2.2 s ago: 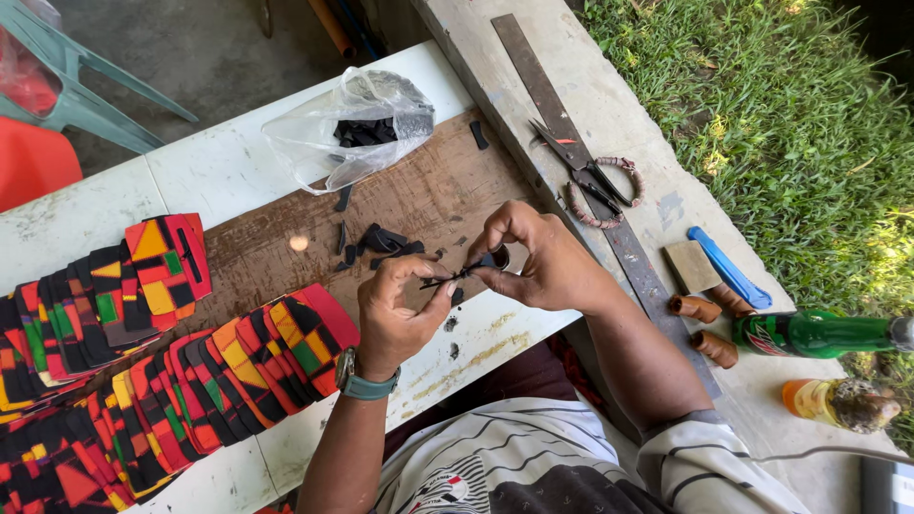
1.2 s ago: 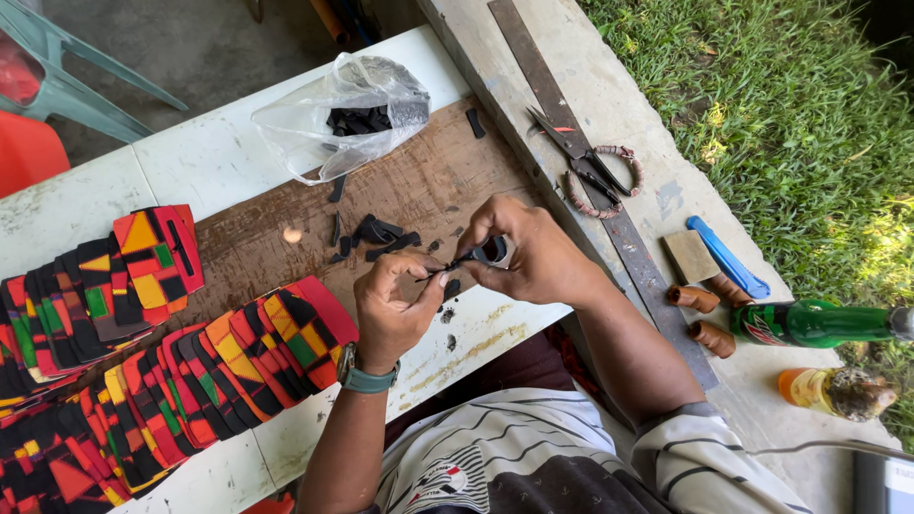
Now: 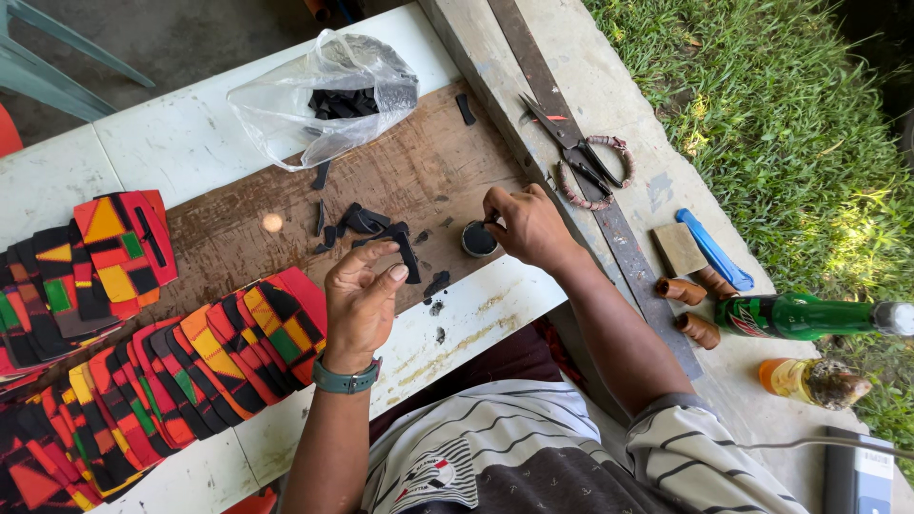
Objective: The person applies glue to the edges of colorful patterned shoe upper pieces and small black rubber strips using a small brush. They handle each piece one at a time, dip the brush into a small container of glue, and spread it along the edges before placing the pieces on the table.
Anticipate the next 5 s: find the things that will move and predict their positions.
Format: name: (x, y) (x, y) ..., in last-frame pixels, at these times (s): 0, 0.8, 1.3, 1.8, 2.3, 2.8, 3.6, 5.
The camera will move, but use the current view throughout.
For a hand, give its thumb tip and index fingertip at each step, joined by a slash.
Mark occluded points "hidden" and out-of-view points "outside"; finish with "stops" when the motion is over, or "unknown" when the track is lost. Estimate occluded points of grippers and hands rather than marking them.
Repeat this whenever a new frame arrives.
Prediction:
small glue brush: (488, 221) (468, 279) (471, 229) (464, 293) (516, 219) (549, 240) (556, 211) (495, 243)
black rubber strip: (408, 258) (445, 254) (448, 275) (443, 264) (446, 258) (460, 127) (480, 80) (453, 116)
left hand: (399, 273)/(391, 247) (438, 269)/(436, 232) (439, 292)/(436, 252) (434, 282)/(433, 245) (442, 274)/(417, 230) (470, 129)/(448, 86) (497, 73)/(470, 34) (390, 248)/(386, 230)
right hand: (487, 227)/(493, 210) (468, 285)/(511, 277) (474, 234)/(515, 224) (463, 296)/(506, 283) (521, 220)/(556, 208) (553, 236)/(563, 230) (562, 207)/(564, 197) (494, 250)/(513, 235)

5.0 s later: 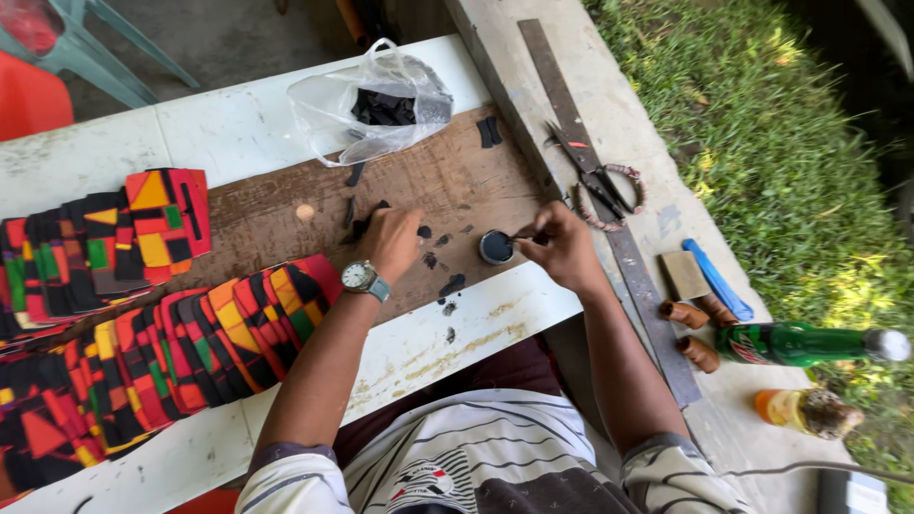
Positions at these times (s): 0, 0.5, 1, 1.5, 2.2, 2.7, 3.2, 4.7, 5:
small glue brush: (520, 237) (496, 231) (499, 205) (490, 207) (503, 220) (496, 257) (498, 227) (503, 266) (496, 268)
black rubber strip: (421, 231) (405, 228) (419, 211) (462, 212) (452, 229) (468, 227) (480, 248) (462, 240) (471, 252)
left hand: (420, 236)/(419, 219) (403, 232)/(400, 220) (424, 216)/(411, 190) (468, 219)/(452, 192) (451, 223)/(439, 215) (458, 243)/(457, 206) (470, 266)/(468, 228) (462, 246)/(441, 211) (467, 263)/(468, 248)
right hand: (518, 243)/(537, 231) (497, 237)/(498, 224) (497, 215)/(513, 198) (498, 216)/(520, 189) (504, 226)/(535, 209) (497, 264)/(540, 252) (497, 233)/(538, 225) (511, 270)/(532, 245) (502, 272)/(524, 247)

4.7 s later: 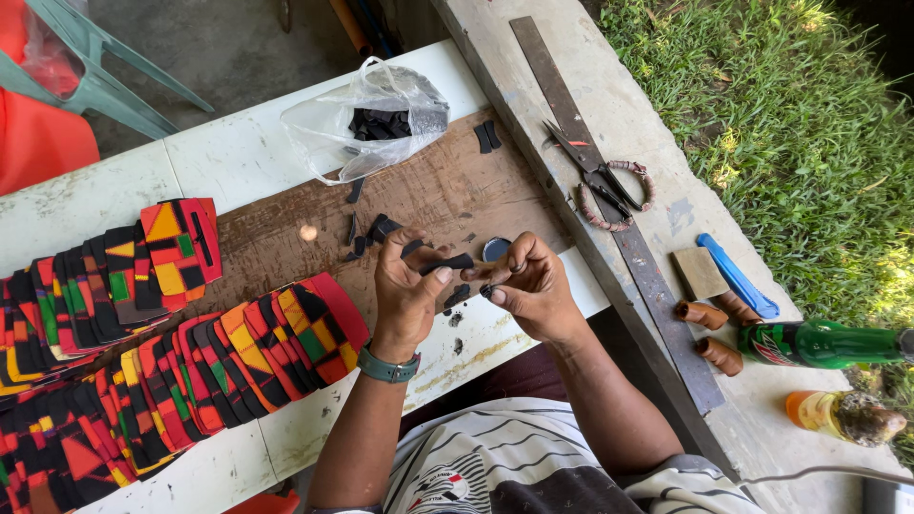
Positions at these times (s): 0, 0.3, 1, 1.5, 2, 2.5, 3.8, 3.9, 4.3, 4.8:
small glue brush: (487, 291) (481, 293) (474, 283) (485, 275) (503, 244) (494, 239) (474, 264) (472, 247) (469, 263) (469, 277)
black rubber strip: (447, 264) (455, 275) (451, 291) (454, 292) (444, 283) (425, 285) (464, 280) stops
left hand: (447, 271)/(424, 235) (453, 287)/(454, 271) (457, 296)/(453, 289) (451, 288)/(444, 282) (440, 288)/(436, 279) (413, 282)/(395, 259) (450, 294)/(447, 256) stops
right hand: (494, 296)/(517, 267) (487, 297)/(510, 269) (476, 289)/(494, 270) (485, 282)/(513, 262) (505, 252)/(515, 234) (499, 241)/(499, 231) (475, 270)/(508, 261) (477, 253)/(513, 247) (471, 267)/(505, 259) (468, 286)/(501, 274)

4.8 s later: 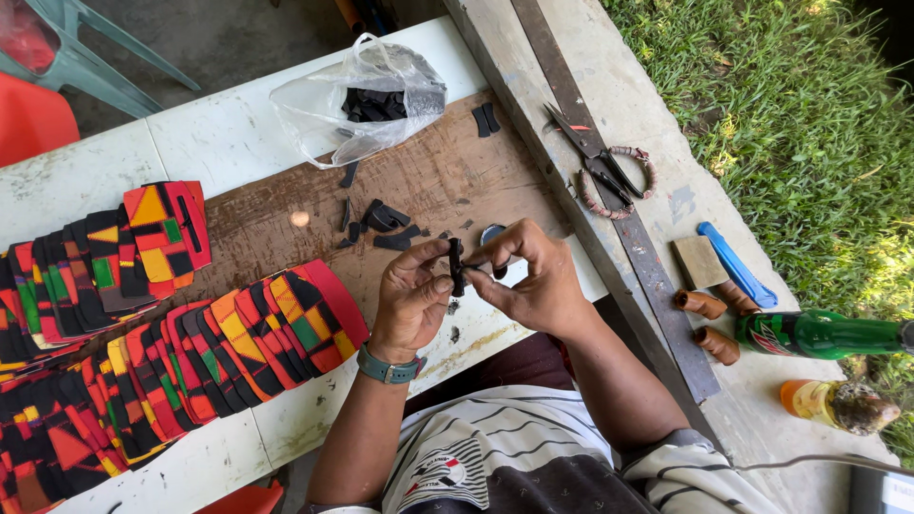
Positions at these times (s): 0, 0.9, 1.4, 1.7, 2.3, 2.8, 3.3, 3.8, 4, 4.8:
small glue brush: (471, 266) (575, 247) (587, 229) (587, 232) (556, 259) (528, 277) (547, 256) (567, 252) (569, 254) (573, 266)
black rubber strip: (456, 267) (468, 139) (474, 117) (469, 130) stops
left hand: (446, 284)/(445, 245) (502, 126)/(496, 95) (522, 94)/(519, 66) (509, 95)/(507, 66) (702, 392)/(777, 381) (384, 256)/(362, 219) (406, 291)/(400, 269) (473, 311)/(451, 269) (487, 302)/(461, 263) (484, 321)/(457, 277)
right hand: (469, 274)/(504, 263) (582, 241)/(588, 231) (596, 222)/(595, 215) (598, 226)/(597, 219) (558, 254)/(562, 242) (528, 268)/(534, 251) (552, 251)/(552, 235) (571, 249)/(574, 235) (573, 250)/(576, 239) (577, 261)/(582, 249)

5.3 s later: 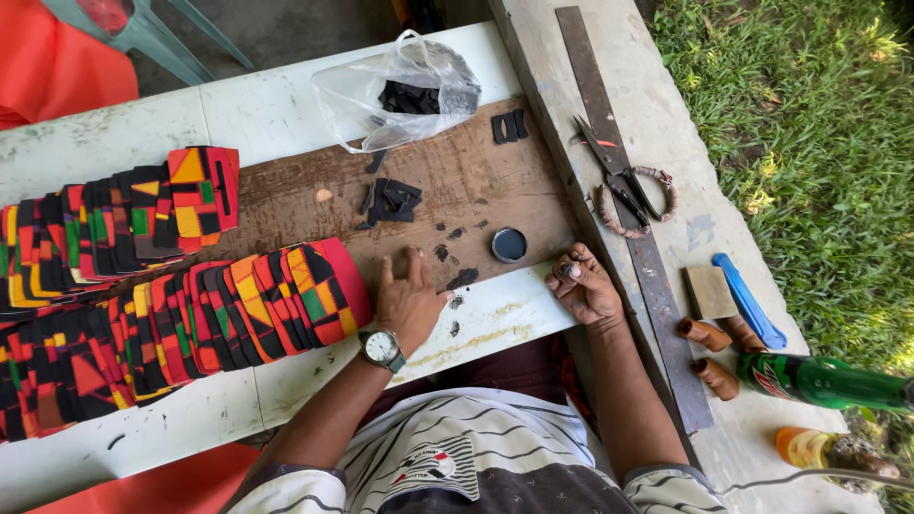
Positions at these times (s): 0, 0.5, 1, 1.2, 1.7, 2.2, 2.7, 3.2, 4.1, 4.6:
small glue brush: (567, 270) (562, 257) (558, 244) (552, 252) (496, 230) (482, 228) (473, 221) (443, 251) (448, 258) (461, 254)
black rubber strip: (376, 161) (376, 161) (358, 147) (375, 168) (407, 270) (396, 285) (428, 262) (432, 262) (428, 266) (435, 262)
left hand: (449, 291)/(419, 253) (400, 214)/(380, 224) (383, 144)/(365, 103) (381, 169)/(362, 129) (402, 271)/(403, 263) (377, 280)/(376, 272) (406, 253)/(393, 230) (425, 261)/(409, 243) (433, 265)/(417, 250) (422, 263)/(402, 256)
right hand: (571, 264)/(577, 252) (566, 252)/(572, 241) (565, 242)/(569, 229) (557, 247)/(560, 234) (500, 235)/(511, 220) (484, 236)/(485, 220) (478, 227)/(503, 210) (450, 265)/(462, 239) (457, 267)/(475, 249) (467, 262)/(491, 242)

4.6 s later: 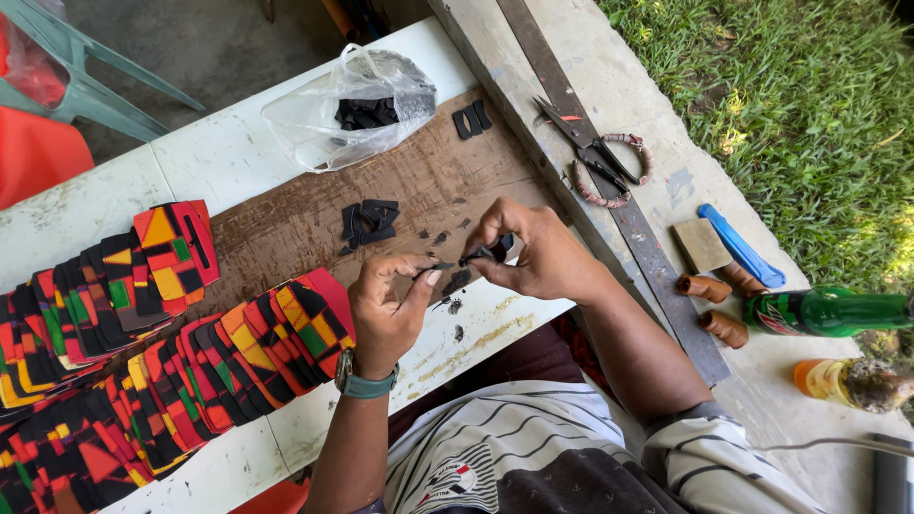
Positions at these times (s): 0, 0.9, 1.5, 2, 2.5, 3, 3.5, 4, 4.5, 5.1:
small glue brush: (470, 258) (470, 285) (480, 251) (472, 260) (469, 303) (470, 314) (497, 258) (492, 286) (488, 265) (471, 277)
black rubber strip: (437, 267) (452, 258) (459, 278) (460, 273) (451, 276) (451, 280) (439, 270) (440, 261) (454, 279) (455, 286)
left hand: (431, 275)/(410, 273) (446, 277)/(438, 240) (452, 298)/(445, 260) (452, 292)/(449, 254) (443, 294)/(439, 257) (445, 299)/(438, 260) (436, 287)/(416, 244) (448, 267)/(420, 237) (463, 285)/(460, 279) (459, 291)/(457, 289)
right hand: (477, 265)/(498, 240) (476, 294)/(511, 275) (484, 257)/(522, 243) (475, 268)/(509, 251) (473, 311)/(508, 298) (475, 323)/(516, 311) (503, 261)/(538, 238) (501, 290)/(513, 266) (495, 268)/(522, 246) (475, 284)/(500, 265)

